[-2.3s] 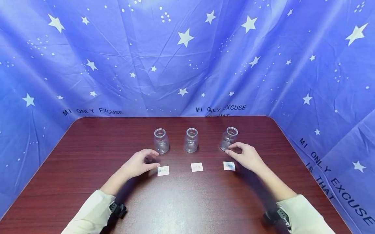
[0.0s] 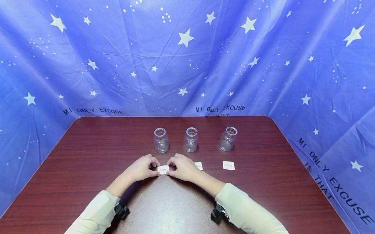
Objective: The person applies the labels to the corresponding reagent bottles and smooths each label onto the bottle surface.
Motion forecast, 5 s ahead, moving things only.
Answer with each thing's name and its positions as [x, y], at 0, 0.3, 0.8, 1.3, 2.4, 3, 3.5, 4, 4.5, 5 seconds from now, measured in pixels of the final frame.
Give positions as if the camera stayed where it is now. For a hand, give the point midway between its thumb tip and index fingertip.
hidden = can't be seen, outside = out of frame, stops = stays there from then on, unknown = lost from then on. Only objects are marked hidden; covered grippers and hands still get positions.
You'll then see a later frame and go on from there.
small white adhesive label: [163, 170] [163, 170] [164, 168] [166, 166] [170, 161] [174, 162] [174, 164] [174, 163] [177, 161] [179, 156]
left hand: [161, 172] [161, 172] [160, 171] [162, 169] [166, 168] [174, 169] stops
right hand: [169, 171] [169, 171] [170, 170] [173, 168] [178, 165] [177, 168] [177, 168] [179, 166] [183, 163] [187, 158]

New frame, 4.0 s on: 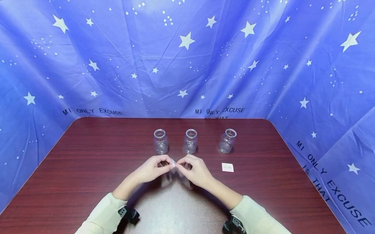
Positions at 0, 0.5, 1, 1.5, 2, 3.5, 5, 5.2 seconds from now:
small white adhesive label: [174, 164] [176, 163] [179, 157] [181, 155] [184, 154] [186, 158] [184, 160] [184, 160]
pale label backing paper: hidden hidden [176, 161] [176, 161] [176, 161] [168, 170] stops
left hand: [175, 168] [174, 168] [173, 168] [173, 167] [172, 168] [162, 176] [159, 176] [159, 175]
right hand: [178, 167] [183, 164] [187, 159] [189, 157] [193, 154] [194, 158] [192, 159] [192, 160]

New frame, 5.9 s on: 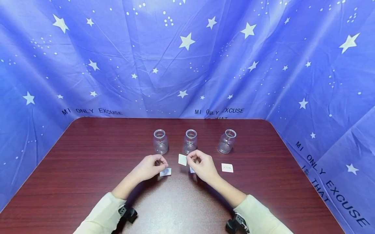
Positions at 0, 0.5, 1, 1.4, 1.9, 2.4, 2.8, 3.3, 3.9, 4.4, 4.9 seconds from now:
small white adhesive label: [183, 159] [185, 159] [184, 159] [183, 158] [185, 159] [184, 158] [185, 158] [182, 159] [176, 159] [172, 157] [167, 155]
left hand: [168, 167] [177, 165] [183, 163] [184, 161] [183, 162] [181, 161] [182, 160] [180, 161] [174, 160] [169, 159] [164, 158]
right hand: [190, 160] [192, 159] [191, 161] [189, 164] [187, 166] [189, 165] [193, 160] [190, 162] [184, 161] [180, 160] [175, 157]

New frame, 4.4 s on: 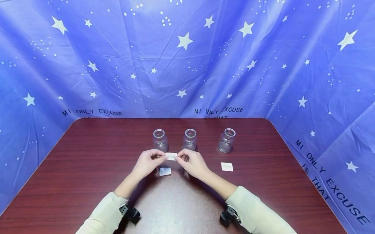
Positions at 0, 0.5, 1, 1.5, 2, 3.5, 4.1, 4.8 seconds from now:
small white adhesive label: [171, 157] [167, 154] [164, 153] [162, 151] stops
left hand: [168, 159] [164, 157] [161, 156] [159, 154] [159, 152] [158, 151] [157, 145] [157, 145]
right hand: [179, 159] [175, 156] [172, 154] [169, 152] [169, 150] [168, 144] stops

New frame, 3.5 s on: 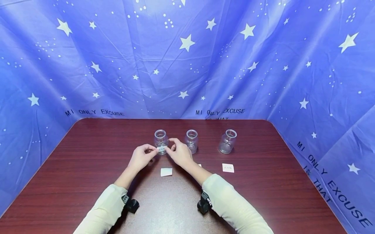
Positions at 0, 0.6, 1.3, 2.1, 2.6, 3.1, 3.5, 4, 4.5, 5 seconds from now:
left hand: [159, 152] [158, 145] [159, 145] [158, 146] [158, 148] [158, 147] [157, 147] [154, 146] [160, 153] [176, 159]
right hand: [169, 144] [167, 144] [169, 144] [169, 144] [169, 146] [169, 146] [169, 146] [170, 146] [176, 152] [184, 159]

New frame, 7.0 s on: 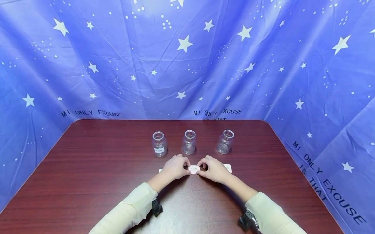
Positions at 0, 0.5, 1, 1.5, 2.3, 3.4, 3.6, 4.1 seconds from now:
small white adhesive label: [194, 169] [195, 165] [195, 162] [194, 161] [193, 160] [194, 162] [194, 162] [195, 159]
right hand: [200, 171] [202, 168] [202, 165] [201, 164] [197, 166] [200, 163] [201, 162] [203, 160]

